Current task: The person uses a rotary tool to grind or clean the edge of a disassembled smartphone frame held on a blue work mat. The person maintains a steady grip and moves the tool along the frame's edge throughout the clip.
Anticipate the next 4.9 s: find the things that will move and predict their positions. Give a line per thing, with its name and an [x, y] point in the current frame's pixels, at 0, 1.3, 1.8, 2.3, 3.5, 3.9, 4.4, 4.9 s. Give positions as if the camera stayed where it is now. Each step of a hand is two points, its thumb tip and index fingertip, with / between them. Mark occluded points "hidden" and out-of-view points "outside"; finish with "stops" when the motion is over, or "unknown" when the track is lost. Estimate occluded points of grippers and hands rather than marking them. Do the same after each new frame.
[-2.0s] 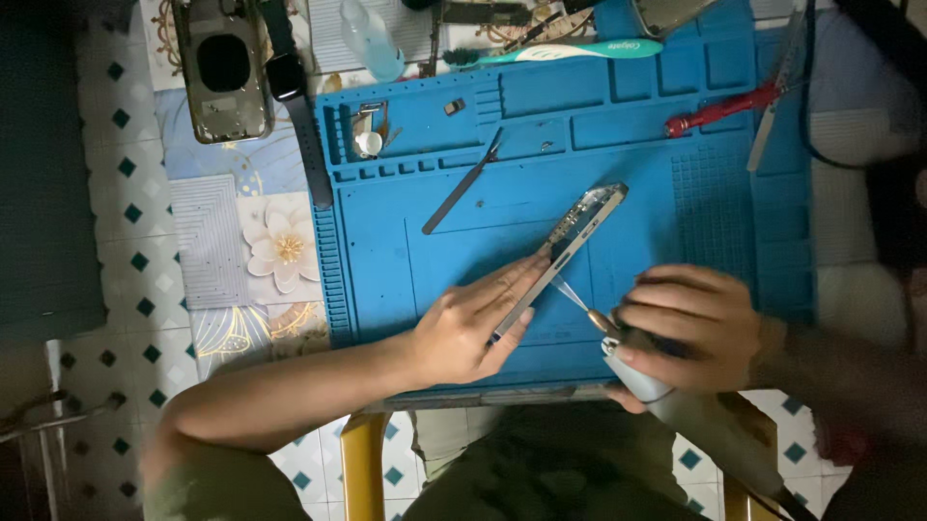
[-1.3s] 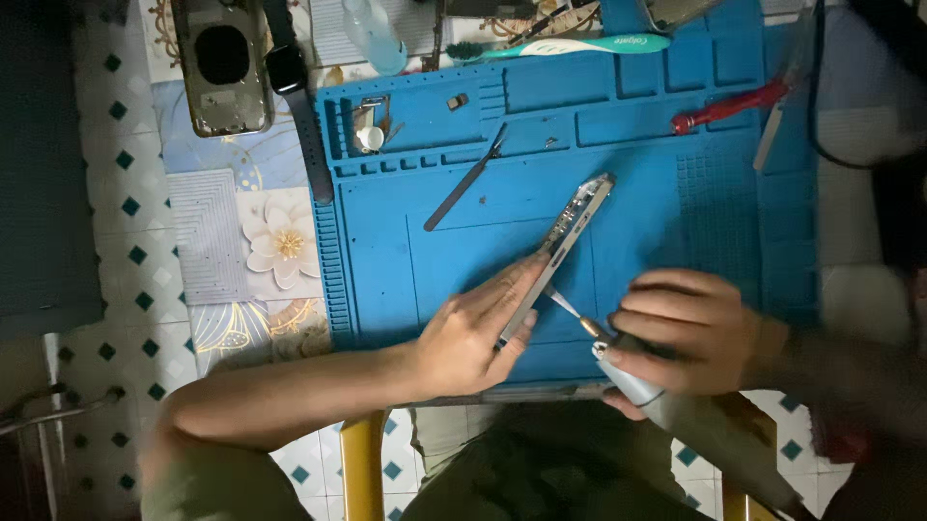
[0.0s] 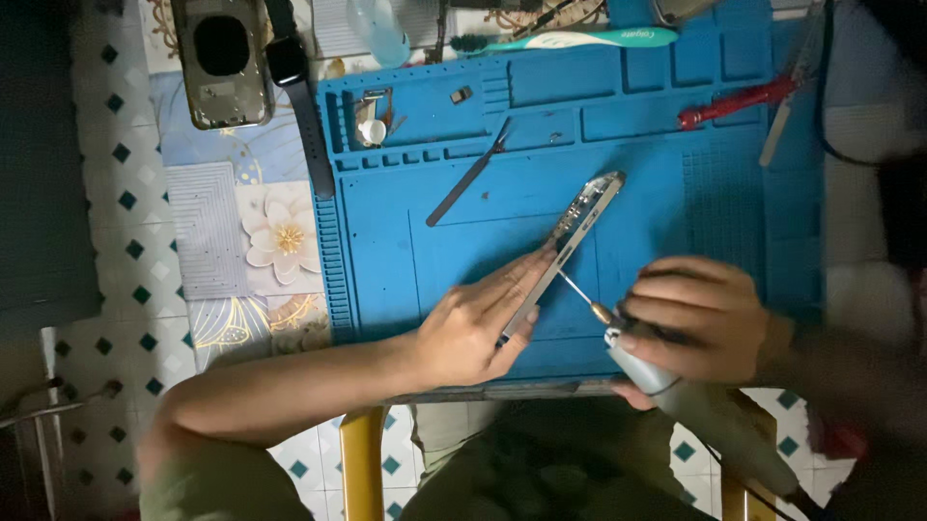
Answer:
right hand: [614, 397]/[624, 340] [612, 396]/[624, 344] [614, 399]/[627, 338] [626, 406]/[640, 354] [614, 398]/[623, 348] [614, 406]/[622, 343] stops

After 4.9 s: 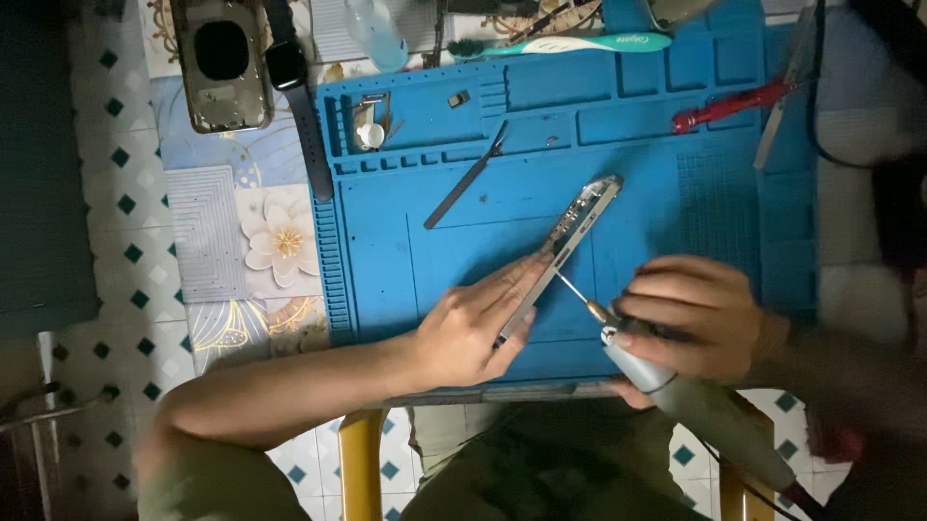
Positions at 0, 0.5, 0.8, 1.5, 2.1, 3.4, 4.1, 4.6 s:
grey corded rotary tool: [688, 401] [689, 399] [686, 403] [687, 401] [688, 400] [676, 419] stops
right hand: [608, 394]/[622, 342] [605, 388]/[623, 336] [613, 410]/[625, 340] [604, 395]/[622, 339] [607, 387]/[622, 339] [598, 415]/[612, 364] [600, 417]/[609, 366] [604, 420]/[609, 364]

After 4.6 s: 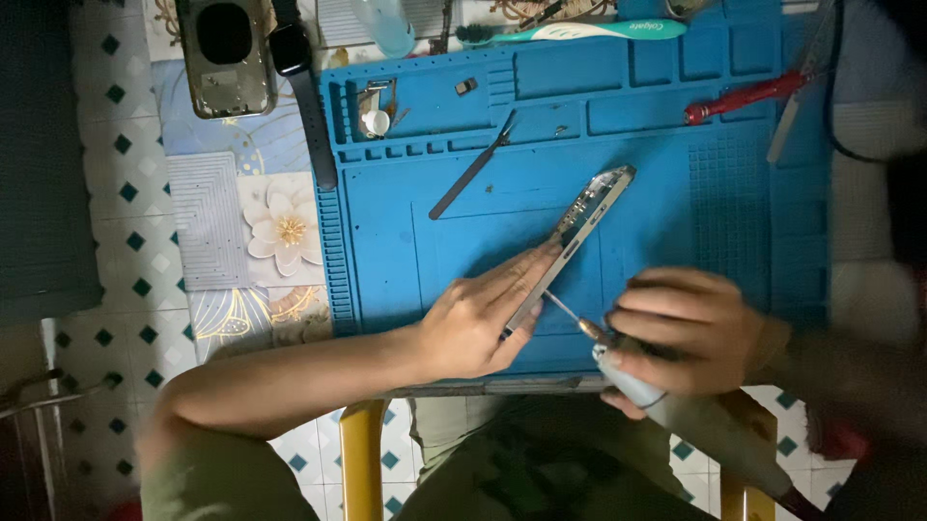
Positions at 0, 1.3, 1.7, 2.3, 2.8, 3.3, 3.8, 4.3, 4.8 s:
silver disassembled smartphone frame: [566, 250] [547, 234] [548, 232] [559, 234] stops
left hand: [538, 309]/[552, 257] [531, 297]/[539, 240] [538, 300]/[543, 237] stops
right hand: [608, 414]/[616, 359] [606, 403]/[632, 355] [599, 398]/[614, 346] [601, 412]/[610, 353] [614, 391]/[605, 377] [595, 411]/[605, 366] [600, 393]/[613, 339] stops

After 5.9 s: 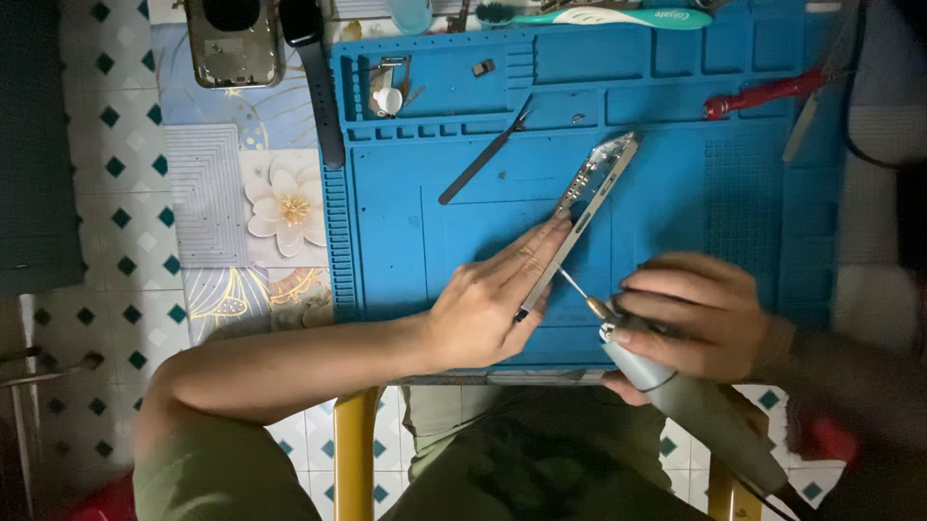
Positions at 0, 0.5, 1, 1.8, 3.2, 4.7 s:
right hand: [603, 387]/[623, 335] [603, 387]/[626, 336] [604, 389]/[623, 338] [603, 391]/[620, 338] [611, 389]/[610, 357] [599, 400]/[618, 355]

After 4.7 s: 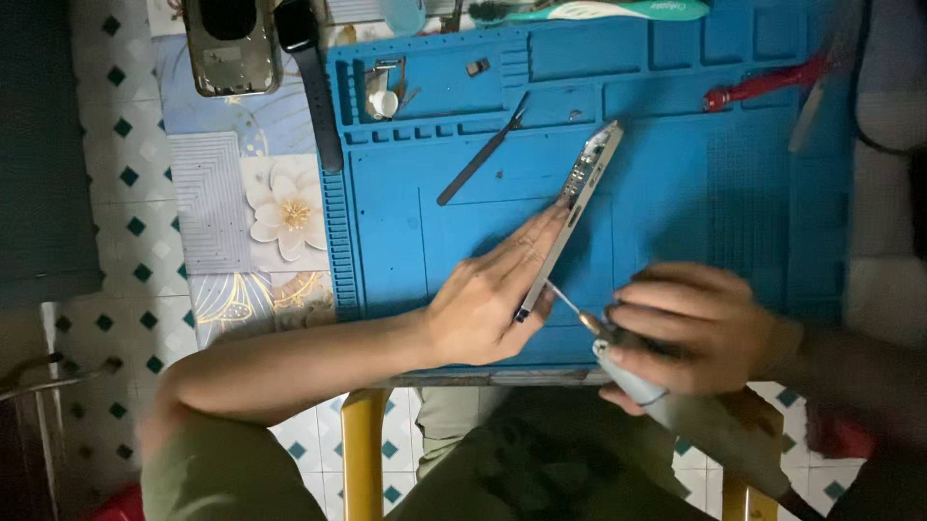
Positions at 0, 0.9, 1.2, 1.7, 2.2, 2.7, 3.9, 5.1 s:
right hand: [602, 399]/[618, 354] [605, 400]/[623, 341] [613, 390]/[628, 337] [609, 410]/[620, 358] [606, 411]/[616, 364] [599, 413]/[611, 364] [606, 415]/[619, 362] [603, 417]/[619, 365]

